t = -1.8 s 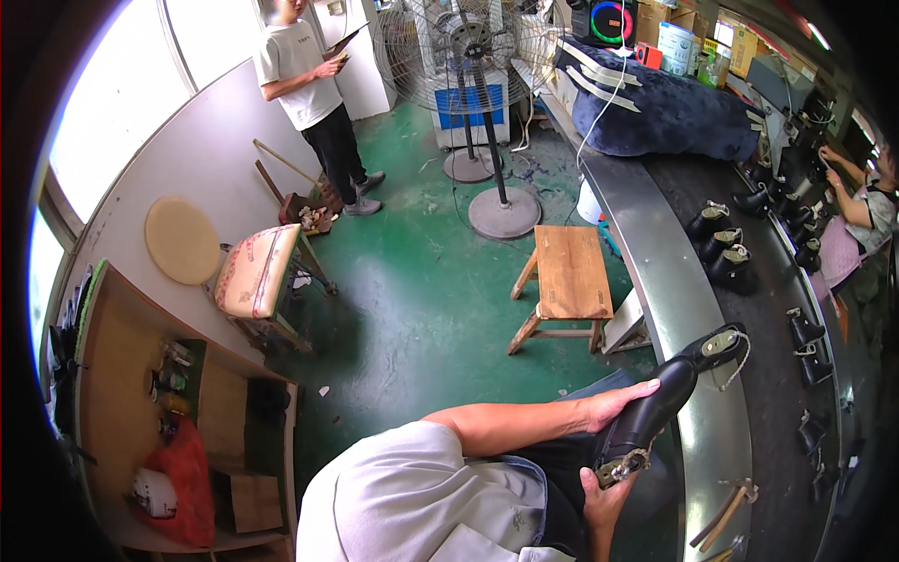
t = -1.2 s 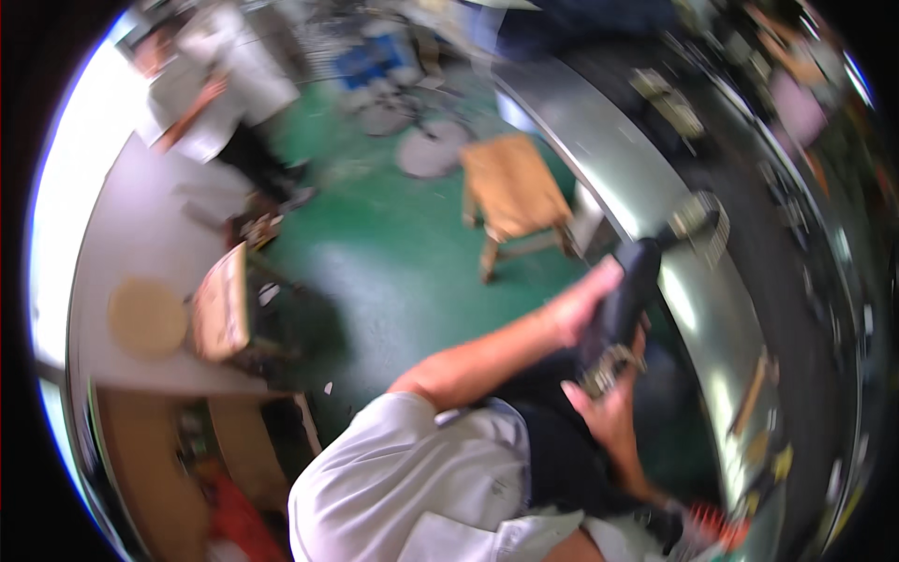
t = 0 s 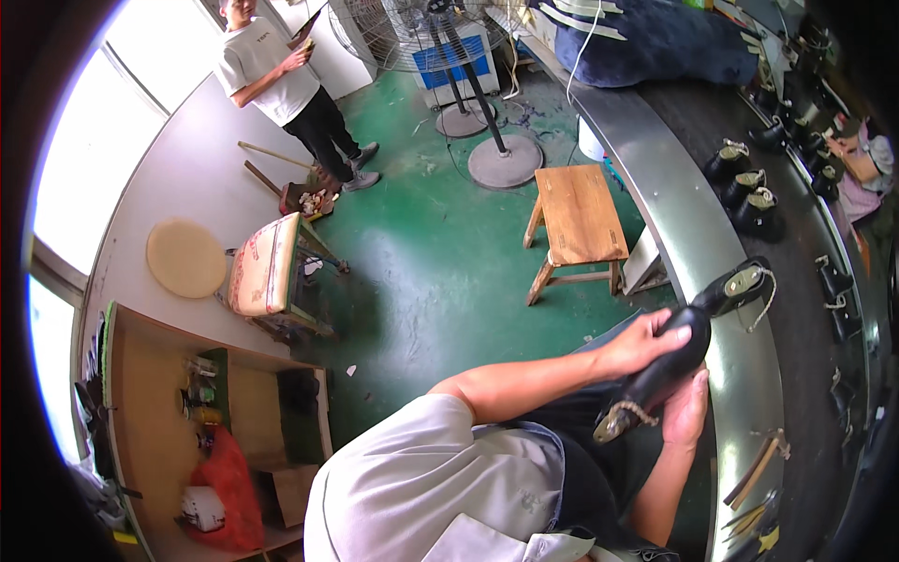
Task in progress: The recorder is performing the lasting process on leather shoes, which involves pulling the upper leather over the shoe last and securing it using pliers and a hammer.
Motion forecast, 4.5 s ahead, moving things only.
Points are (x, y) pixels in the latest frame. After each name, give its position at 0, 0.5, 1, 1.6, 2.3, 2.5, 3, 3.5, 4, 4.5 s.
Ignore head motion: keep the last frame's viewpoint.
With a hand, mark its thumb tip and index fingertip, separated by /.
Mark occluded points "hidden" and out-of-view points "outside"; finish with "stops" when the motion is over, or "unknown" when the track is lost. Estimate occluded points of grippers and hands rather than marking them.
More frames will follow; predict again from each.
black leather boot on last: (657, 374) (624, 394) (634, 396) (664, 396) (691, 362) (673, 364) (641, 336) (615, 321) (641, 336) (674, 390)
left hand: (687, 334)/(689, 335) (633, 368)/(645, 386) (657, 374)/(658, 396) (679, 346)/(689, 386) (698, 386)/(706, 334) (682, 375)/(685, 331) (655, 327)/(649, 305) (627, 297)/(623, 291) (654, 342)/(646, 305) (672, 419)/(686, 369)
right hand: (710, 373)/(691, 340) (646, 361)/(663, 342) (683, 372)/(685, 350) (668, 435)/(647, 409) (652, 396)/(699, 370) (635, 390)/(682, 366) (607, 364)/(660, 342) (586, 350)/(638, 328) unknown

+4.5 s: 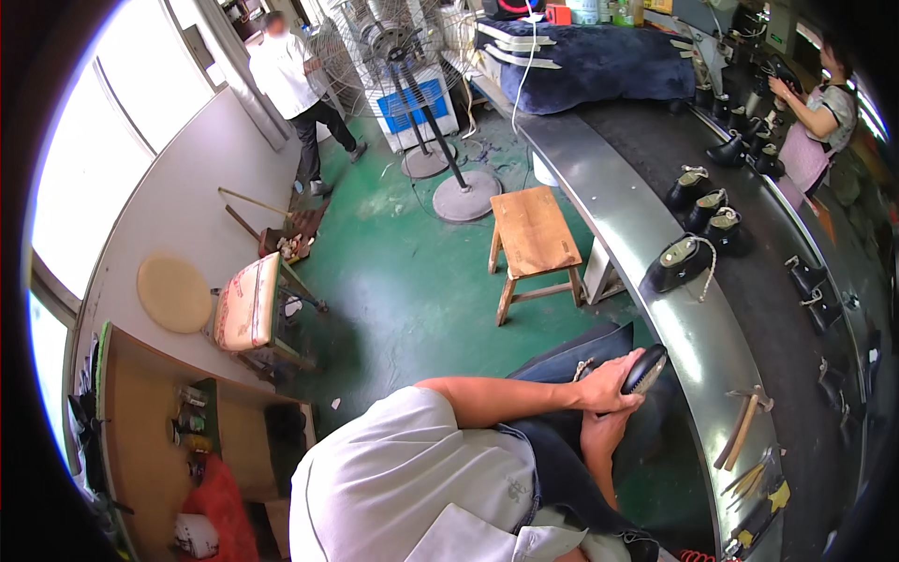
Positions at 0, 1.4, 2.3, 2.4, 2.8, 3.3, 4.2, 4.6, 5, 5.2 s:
black leather boot on last: (639, 374) (700, 297) (701, 300) (700, 301) (686, 275) (678, 266) stops
black leather boot on last: (677, 264) (683, 260) (688, 257) (694, 259) (662, 241) (662, 229) stops
black leather boot on last: (832, 386) (832, 386) (832, 386) (832, 386) (832, 386) (832, 386) (836, 395) (834, 394) (829, 338) (809, 324)
left hand: (640, 400)/(647, 353) (675, 256)/(665, 254) (671, 316)/(679, 282) (668, 285)/(667, 249) (639, 250)/(636, 228) (681, 358)/(696, 331) (673, 374)/(692, 344) (679, 381)/(698, 350) (691, 379)/(704, 349) (693, 371)/(706, 346)
right hand: (592, 400)/(642, 390) (721, 308)/(718, 331) (686, 292)/(693, 307) (680, 290)/(696, 315) (650, 264)/(690, 290) (800, 348)/(806, 352) (828, 376)/(824, 404) (832, 384)/(824, 414) (828, 363)/(821, 334) (820, 345)/(806, 306)

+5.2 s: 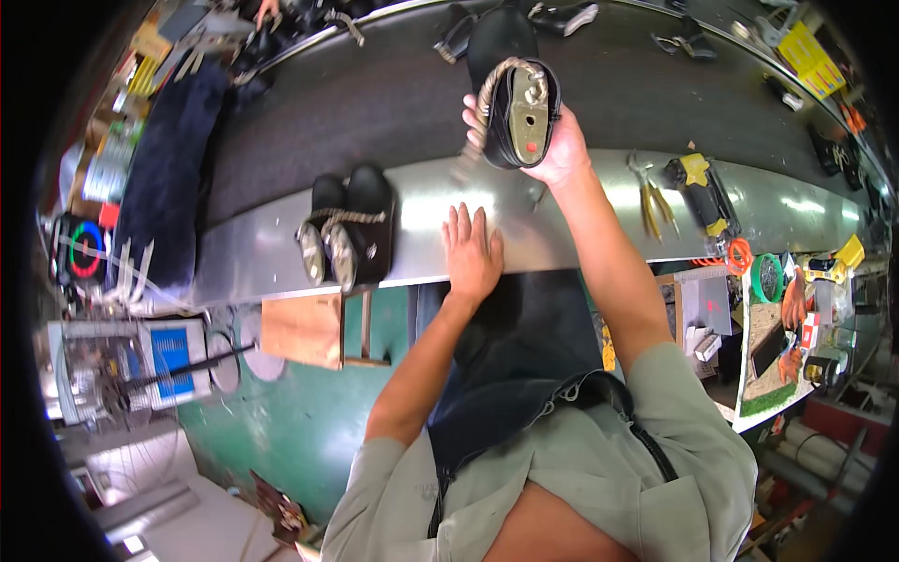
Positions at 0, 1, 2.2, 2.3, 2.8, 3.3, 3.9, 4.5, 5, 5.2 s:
black leather boot on last: (514, 91) (452, 297) (462, 275) (457, 267) (478, 269) (515, 211) (505, 170) (592, 86) stops
left hand: (495, 239)/(474, 210) (493, 345)/(423, 290) (440, 255)/(450, 239) (441, 255)/(447, 235) (468, 270)/(438, 219) (521, 224)/(458, 160) (469, 134)/(492, 138) (389, 276)/(365, 244) (384, 272)/(335, 253) (396, 256)/(349, 236)
right hand: (554, 75)/(491, 76) (476, 303)/(460, 295) (501, 297)/(509, 273) (503, 296)/(513, 270) (529, 308)/(519, 277) (581, 249)/(549, 245) (518, 240)/(550, 201) (588, 100)/(619, 93) (521, 151)/(532, 118) (411, 241)/(411, 210)

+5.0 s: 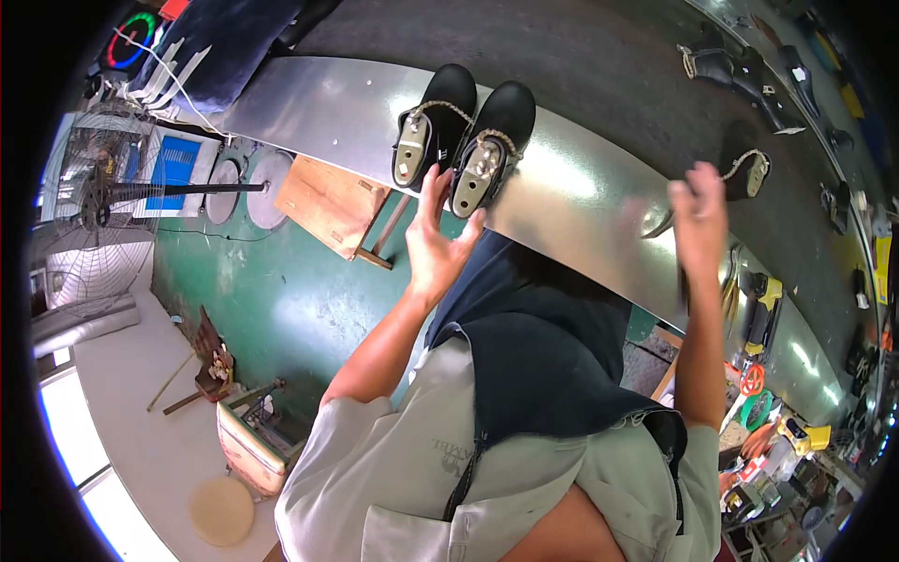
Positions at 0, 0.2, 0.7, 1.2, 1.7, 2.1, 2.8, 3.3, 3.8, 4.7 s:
black leather boot on last: (494, 145) (500, 140) (695, 165) (770, 190) stops
black leather boot on last: (742, 163) (742, 163) (742, 163) (777, 202) (794, 216) stops
black leather boot with rope loop: hidden hidden hidden hidden (639, 10) (639, 10) (639, 10) (612, 4) (665, 100) (543, 319)
black boot with pale insole: (707, 59) (707, 59) (707, 59) (707, 59) (734, 80) (699, 38) (699, 38) (699, 38) (699, 38) hidden
black boot with pale insole: (777, 110) (777, 110) (777, 110) (777, 110) (777, 110) (797, 132) stops
left hand: (481, 214)/(436, 163) (501, 203)/(462, 152) (583, 254)/(576, 183) unknown
right hand: (676, 189)/(700, 167) (533, 204)/(541, 165) (701, 200)/(697, 173) (760, 212)/(771, 224) (721, 87)/(739, 90) (760, 101)/(773, 112) (654, 42)/(652, 43) (581, 7)/(612, 27) (674, 120)/(617, 83) (570, 284)/(569, 219)

